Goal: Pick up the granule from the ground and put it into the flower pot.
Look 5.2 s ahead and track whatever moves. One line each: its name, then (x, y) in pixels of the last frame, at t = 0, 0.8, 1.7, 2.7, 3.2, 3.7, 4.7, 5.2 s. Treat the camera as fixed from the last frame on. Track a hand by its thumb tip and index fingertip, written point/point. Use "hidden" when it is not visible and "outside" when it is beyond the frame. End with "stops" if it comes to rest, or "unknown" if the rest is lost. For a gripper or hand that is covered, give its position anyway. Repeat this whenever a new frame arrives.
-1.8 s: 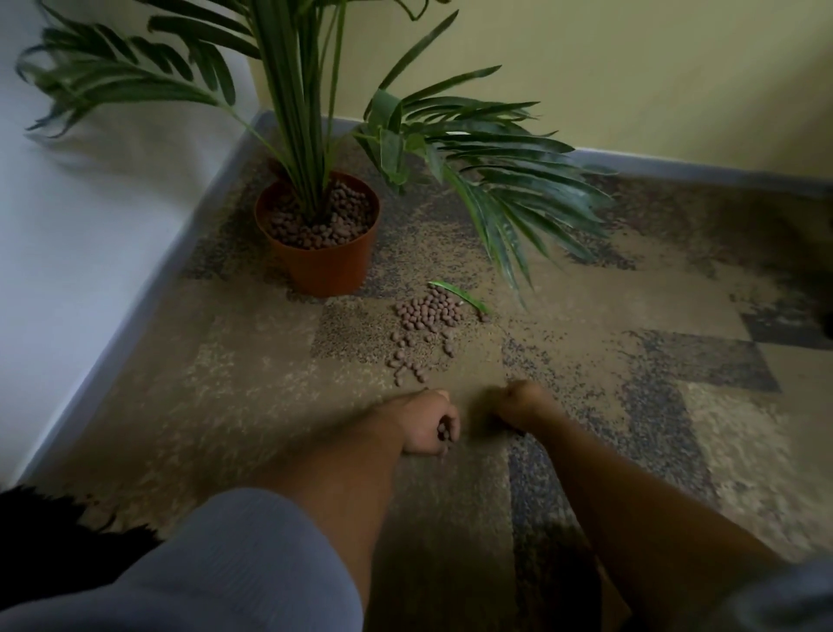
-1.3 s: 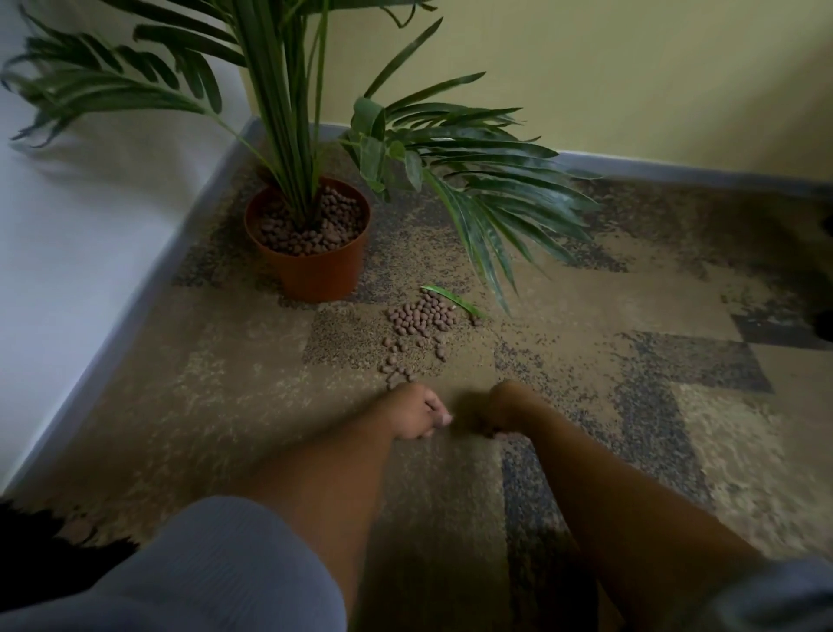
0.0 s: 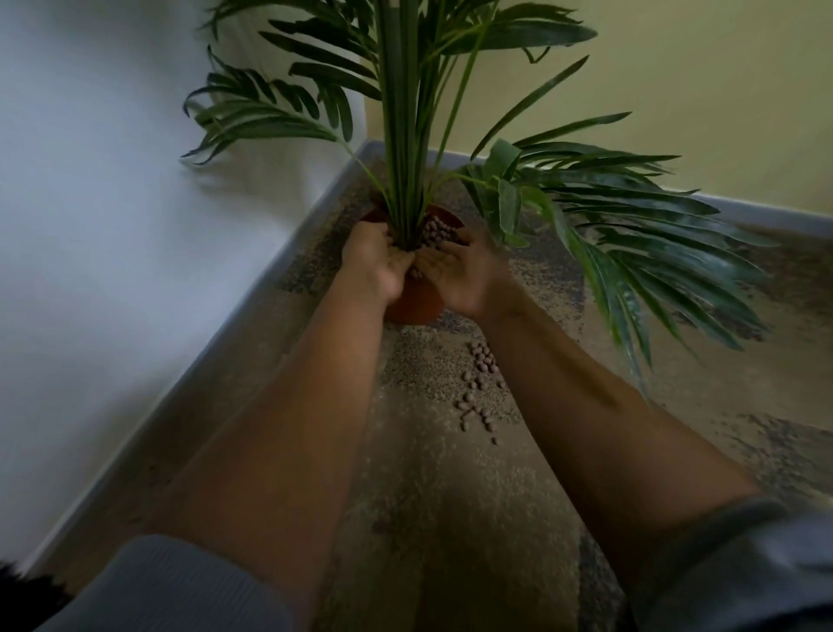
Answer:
handful of brown granules: (474, 414) (475, 397) (470, 411) (428, 409) (411, 401) (401, 328) (389, 263) hidden
left hand: (393, 230)/(408, 232) (469, 413)/(470, 378) (466, 433)/(467, 401) (421, 421)/(421, 414) (377, 373)/(393, 371) (335, 324)/(348, 304) (332, 244)/(351, 236) (297, 402)/(297, 398)
right hand: (451, 224)/(428, 241) (483, 439)/(490, 429) (471, 420)/(465, 411) (436, 401)/(436, 398) (433, 397)/(439, 387) (419, 312)/(406, 308) (423, 258)/(410, 250) (350, 437)/(350, 436)

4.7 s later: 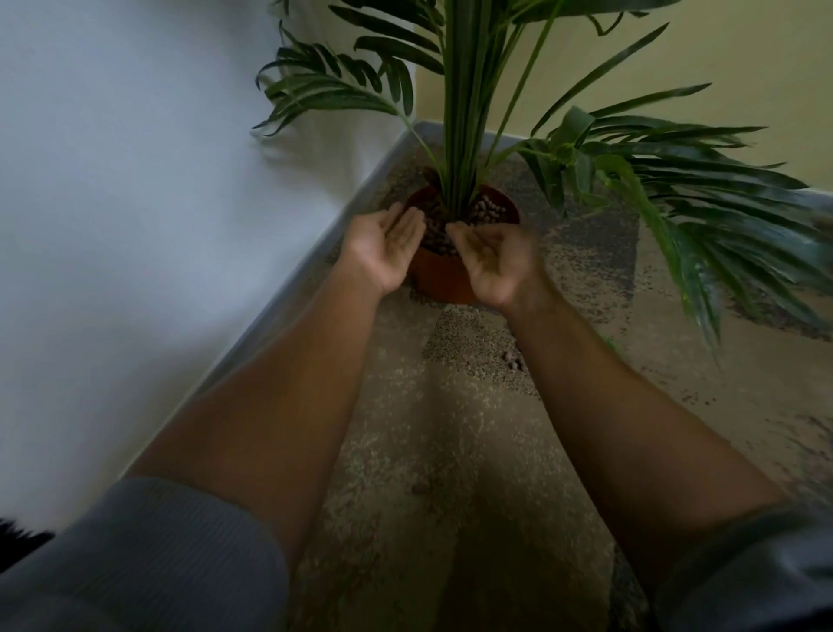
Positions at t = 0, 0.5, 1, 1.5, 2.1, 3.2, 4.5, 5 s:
handful of brown granules: hidden hidden (414, 484) (406, 390) (460, 243) hidden hidden hidden
left hand: (388, 216)/(406, 210) (345, 368)/(344, 365) (336, 393)/(339, 391) (360, 362)/(379, 359) (429, 220)/(443, 214) (518, 371)/(515, 342) (526, 369)/(530, 361) (516, 372)/(519, 363)
right hand: (476, 232)/(463, 225) (395, 403)/(394, 402) (413, 496)/(410, 485) (430, 388)/(426, 376) (490, 222)/(465, 211) (542, 363)/(557, 364) (557, 369)/(561, 362) (547, 371)/(553, 366)

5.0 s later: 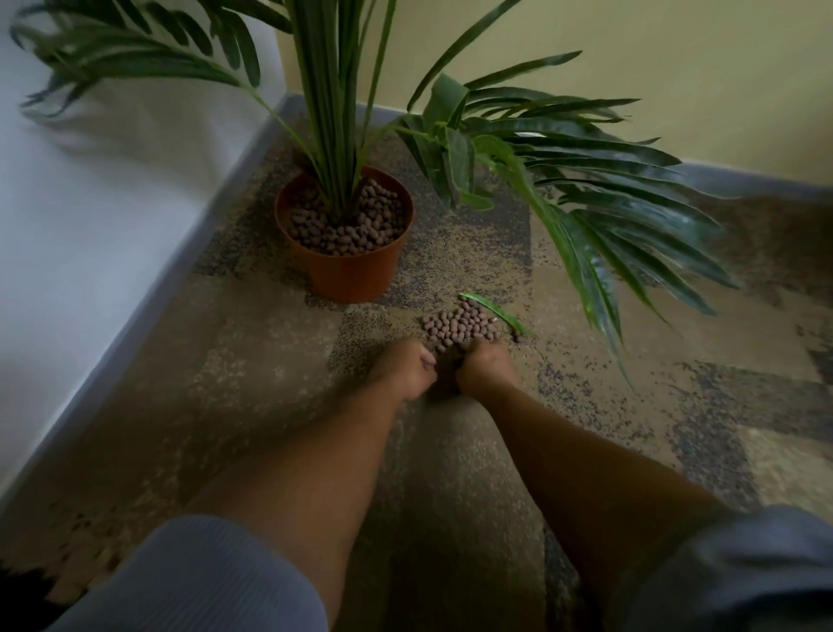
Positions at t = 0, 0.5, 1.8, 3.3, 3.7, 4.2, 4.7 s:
green leaf: (493, 308) (493, 308) (493, 308) (442, 315) (471, 300) (466, 318) (396, 371)
handful of brown granules: (446, 358) (424, 376) (362, 224) hidden hidden hidden hidden
handful of brown granules: (458, 324) (458, 324) hidden (434, 334) (429, 329) (417, 338) (375, 388)
left hand: (431, 369)/(432, 359) (400, 362)/(411, 353) (333, 219)/(351, 221) (415, 316)/(408, 301) (411, 321)/(403, 302) (397, 318)/(397, 307) (355, 366)/(366, 346)
right hand: (461, 362)/(467, 356) (445, 370)/(447, 368) (390, 226)/(371, 217) (437, 330)/(445, 325) (429, 285)/(451, 277) (427, 317)/(436, 317) (364, 394)/(373, 374)

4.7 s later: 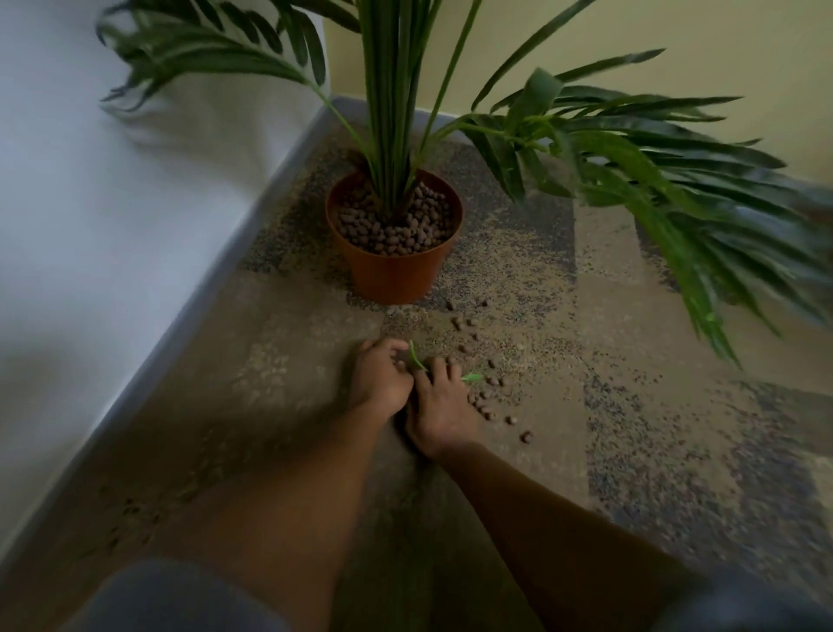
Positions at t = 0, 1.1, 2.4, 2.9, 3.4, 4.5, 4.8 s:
handful of brown granules: (414, 391) (412, 400) (401, 377) (402, 236) (401, 231) hidden hidden
left hand: (396, 368)/(407, 348) (418, 427)/(397, 380) (359, 360)/(374, 350) (358, 217)/(375, 204) (368, 218)/(389, 210) (442, 315)/(450, 305) (461, 327)/(465, 299)
right hand: (406, 396)/(414, 376) (433, 413)/(462, 392) (431, 354)/(414, 356) (448, 218)/(417, 207) (459, 219)/(431, 229) (491, 326)/(483, 330) (491, 318)/(502, 317)

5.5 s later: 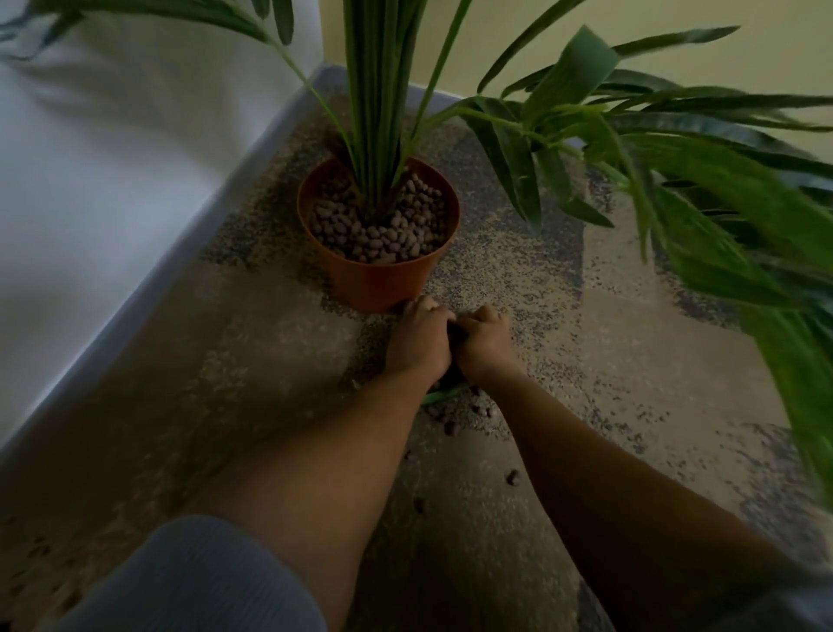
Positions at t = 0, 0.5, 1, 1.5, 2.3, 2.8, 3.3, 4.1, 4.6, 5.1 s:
handful of brown granules: (456, 330) (450, 359) (432, 390) (421, 401) (391, 396) (390, 324) (384, 225) hidden hidden hidden
left hand: (442, 318)/(451, 308) (440, 364)/(443, 363) (419, 402)/(422, 400) (407, 398)/(416, 391) (368, 370)/(380, 373) (326, 301)/(350, 284) (349, 195)/(382, 179) (362, 391)/(376, 366) (360, 442)/(367, 404) (379, 468)/(383, 432)
right hand: (452, 328)/(451, 318) (452, 359)/(455, 348) (435, 398)/(429, 383) (438, 400)/(429, 394) (452, 398)/(455, 388) (436, 313)/(424, 301) (428, 207)/(409, 203) (397, 387)/(393, 391) (379, 432)/(385, 405) (386, 433)/(384, 416)

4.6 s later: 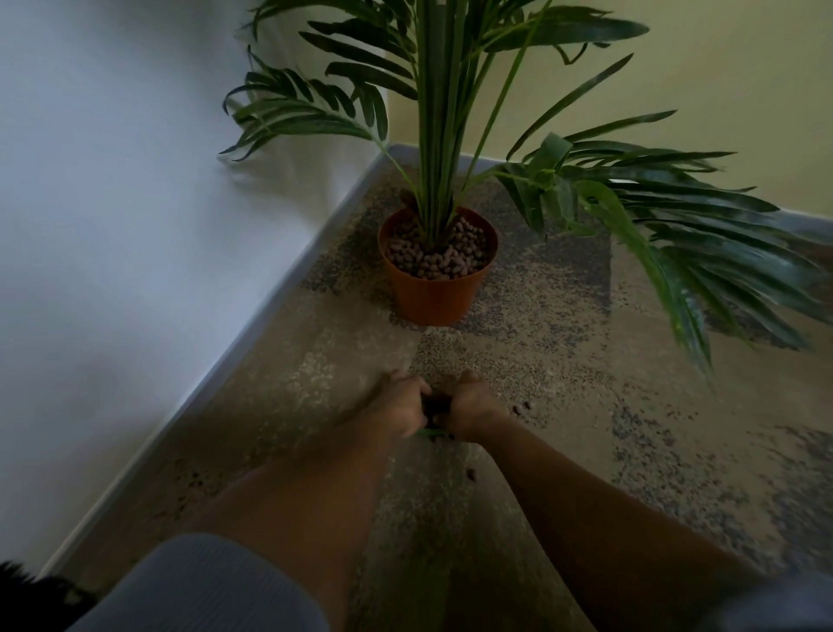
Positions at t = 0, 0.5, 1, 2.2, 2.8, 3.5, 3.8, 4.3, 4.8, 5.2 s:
handful of brown granules: (437, 408) (439, 413) (444, 406) (433, 259) hidden hidden hidden hidden hidden hidden
handful of brown granules: hidden hidden hidden (472, 425) (472, 425) (467, 427) (465, 429) (468, 424) (473, 407) (455, 386)
left hand: (421, 421)/(427, 394) (437, 442)/(440, 415) (433, 402)/(437, 399) (391, 234)/(424, 227) (421, 344)/(422, 337) (461, 452)/(456, 415) (461, 451)/(459, 434) (449, 428)/(448, 424) (441, 395)/(457, 388) (409, 354)/(424, 356)
right hand: (437, 411)/(441, 394) (442, 414)/(440, 403) (459, 404)/(457, 398) (474, 233)/(444, 228) (507, 359)/(506, 365) (472, 425)/(479, 413) (481, 410)/(483, 409) (491, 406)/(491, 413) (504, 401)/(511, 400) (498, 387)/(491, 374)

